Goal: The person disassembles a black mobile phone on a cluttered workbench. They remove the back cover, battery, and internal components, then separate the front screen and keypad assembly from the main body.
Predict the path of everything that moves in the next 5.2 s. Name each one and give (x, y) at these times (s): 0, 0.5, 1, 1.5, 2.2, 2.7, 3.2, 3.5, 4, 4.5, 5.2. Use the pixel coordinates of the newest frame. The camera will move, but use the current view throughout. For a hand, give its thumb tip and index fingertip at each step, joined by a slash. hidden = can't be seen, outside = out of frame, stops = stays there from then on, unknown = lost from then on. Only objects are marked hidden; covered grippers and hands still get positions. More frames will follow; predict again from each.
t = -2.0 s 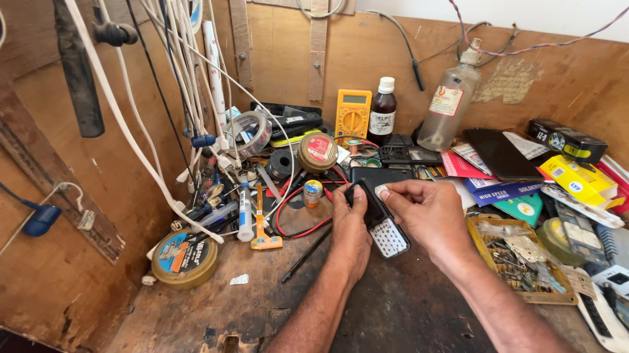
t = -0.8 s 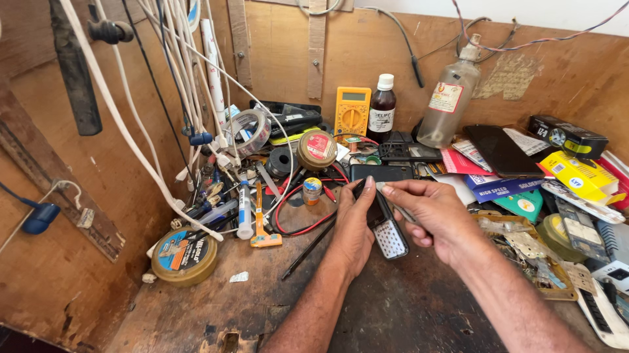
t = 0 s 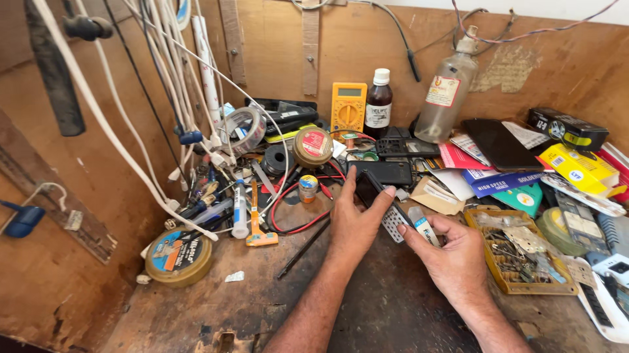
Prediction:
phone circuit board with screen and keypad: (386, 209) (388, 209) (388, 210) (405, 201) (412, 191) (413, 191) (411, 192) (407, 197) (420, 214) stops
black-framed phone screen cover: (371, 191) (371, 189) (370, 190) (358, 193) (369, 172) stops
black phone rear housing: (392, 207) (394, 207) (394, 208) (407, 201) (414, 192) (415, 191) (413, 192) (409, 197) (422, 214) stops
metal pry tool with blue-white label: (424, 227) (424, 229) (424, 230) (449, 220) (457, 217) (457, 218) (455, 220) (461, 222) (458, 187) (461, 188) (463, 178)
left hand: (390, 188)/(354, 168) (386, 195)/(357, 171) (383, 198)/(362, 170) (356, 197)/(344, 167) (373, 183)/(357, 155) (400, 168)/(386, 156) (405, 191)/(403, 166) (405, 202)/(400, 166) (416, 220)/(414, 172) (415, 229)/(414, 170) (414, 230)/(415, 173)
right hand: (403, 230)/(408, 219) (404, 232)/(408, 221) (408, 233)/(413, 228) (429, 222)/(428, 220) (435, 216)/(433, 215) (434, 216)/(433, 214) (432, 219)/(431, 215) (439, 216)/(436, 214) (435, 193)/(441, 175) (440, 197)/(442, 180) (450, 194)/(441, 182)

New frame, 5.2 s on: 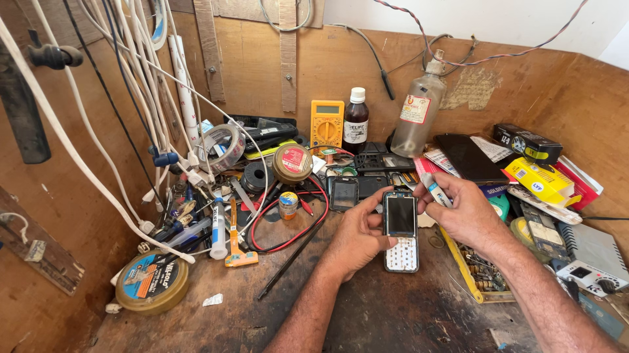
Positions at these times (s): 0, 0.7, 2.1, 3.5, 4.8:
phone circuit board with screen and keypad: (400, 232) (382, 210) (372, 212) (378, 219) (376, 225)
black phone rear housing: (402, 232) (384, 210) (374, 212) (380, 219) (381, 224)
metal pry tool with blue-white label: (436, 192) (425, 215) (410, 223) (399, 209) (410, 234)
left hand: (392, 245)/(391, 189) (381, 220)/(370, 184) (373, 214)/(373, 197) (364, 209)/(369, 196) (403, 236)/(385, 200)
right hand: (425, 208)/(416, 197) (408, 221)/(403, 225) (396, 221)/(394, 226) (399, 213)/(401, 196) (403, 219)/(396, 211)

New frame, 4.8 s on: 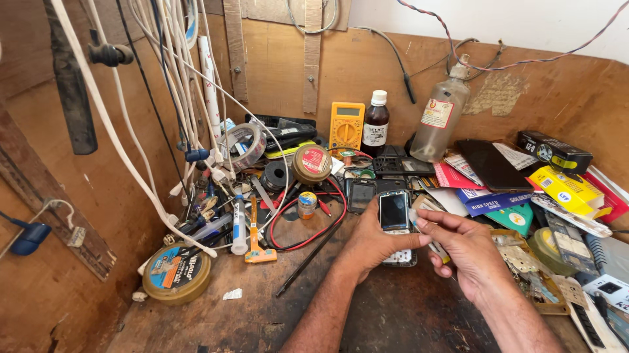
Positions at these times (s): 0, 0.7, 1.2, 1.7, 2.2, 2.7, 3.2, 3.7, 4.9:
phone circuit board with screen and keypad: (396, 227) (385, 215) (394, 210) (390, 210) (387, 210) (387, 211) (387, 210) (383, 208) (383, 205)
black phone rear housing: (401, 227) (393, 215) (401, 211) (399, 210) (397, 209) (402, 205) (414, 198) (430, 202) (424, 200)
metal pry tool with blue-white label: (429, 238) (423, 251) (423, 225) (422, 226) (424, 226) (428, 225) (436, 224) (450, 230) (445, 225)
left hand: (424, 240)/(405, 203) (398, 207)/(395, 180) (396, 204)/(398, 187) (390, 206)/(391, 186) (387, 207)/(386, 185) (387, 205)/(388, 184) (382, 203)/(386, 182) (371, 197)/(382, 180) (365, 193)/(379, 175)
right hand: (423, 223)/(416, 215) (408, 220)/(405, 242) (402, 230)/(406, 236) (394, 228)/(404, 243) (393, 231)/(402, 241) (402, 228)/(407, 237) (412, 224)/(414, 230) (420, 231)/(448, 229) (423, 227)/(452, 216)

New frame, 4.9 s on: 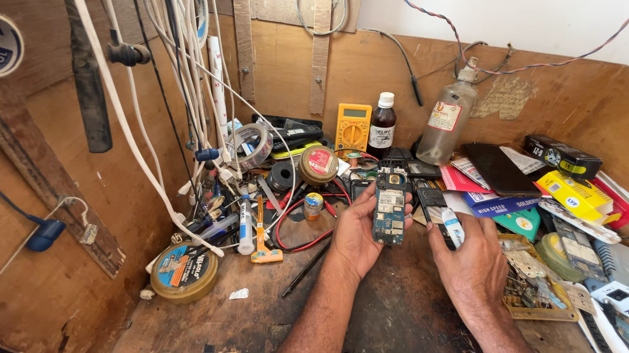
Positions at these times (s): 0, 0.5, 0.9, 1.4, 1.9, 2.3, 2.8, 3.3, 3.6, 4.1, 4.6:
phone circuit board with screen and keypad: (390, 207) (398, 207) (403, 208) (394, 208) (393, 210) (393, 205) (365, 184) (385, 235) (376, 243) stops
black-framed phone screen cover: (361, 190) (361, 190) (361, 190) (361, 190) (361, 190) (361, 190) (361, 190) (361, 190) (361, 190) (365, 197) (370, 204)
metal pry tool with blue-white label: (453, 228) (444, 233) (444, 233) (444, 233) (430, 227) (422, 236) (421, 234) (430, 238) stops
left hand: (373, 195)/(387, 177) (383, 196)/(397, 174) (387, 199)/(399, 175) (379, 199)/(390, 177) (377, 200)/(381, 177) (381, 197)/(382, 178) (374, 186)/(357, 168) (396, 244)/(381, 195) (383, 217)/(367, 187) (372, 188)/(366, 186) (357, 186)/(358, 185)
right hand: (430, 230)/(460, 219) (428, 229)/(445, 219) (429, 230)/(445, 222) (428, 229)/(442, 223) (428, 237)/(435, 219) (429, 240)/(436, 219) (396, 254)/(400, 244) (425, 236)/(429, 228) stops

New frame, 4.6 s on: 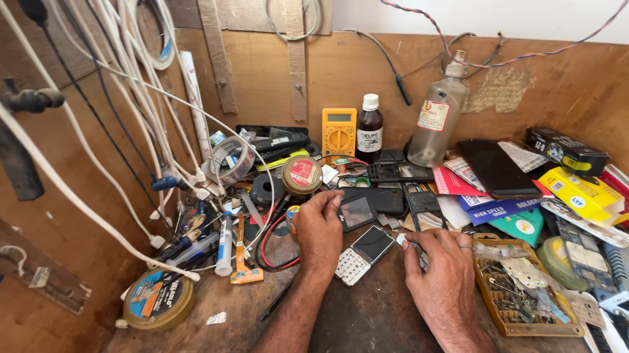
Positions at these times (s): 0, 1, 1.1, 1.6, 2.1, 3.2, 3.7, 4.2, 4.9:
phone circuit board with screen and keypad: (364, 255) (364, 255) (364, 255) (364, 255) (364, 255) (364, 255) (364, 255) (376, 226) (367, 214)
left hand: (337, 197)/(339, 195) (338, 197)/(343, 193) (337, 198)/(341, 193) (337, 198)/(341, 192) (337, 199)/(341, 191) (348, 202)/(348, 195) (349, 210)/(353, 202) (377, 240)/(371, 222) (352, 211)/(368, 194)

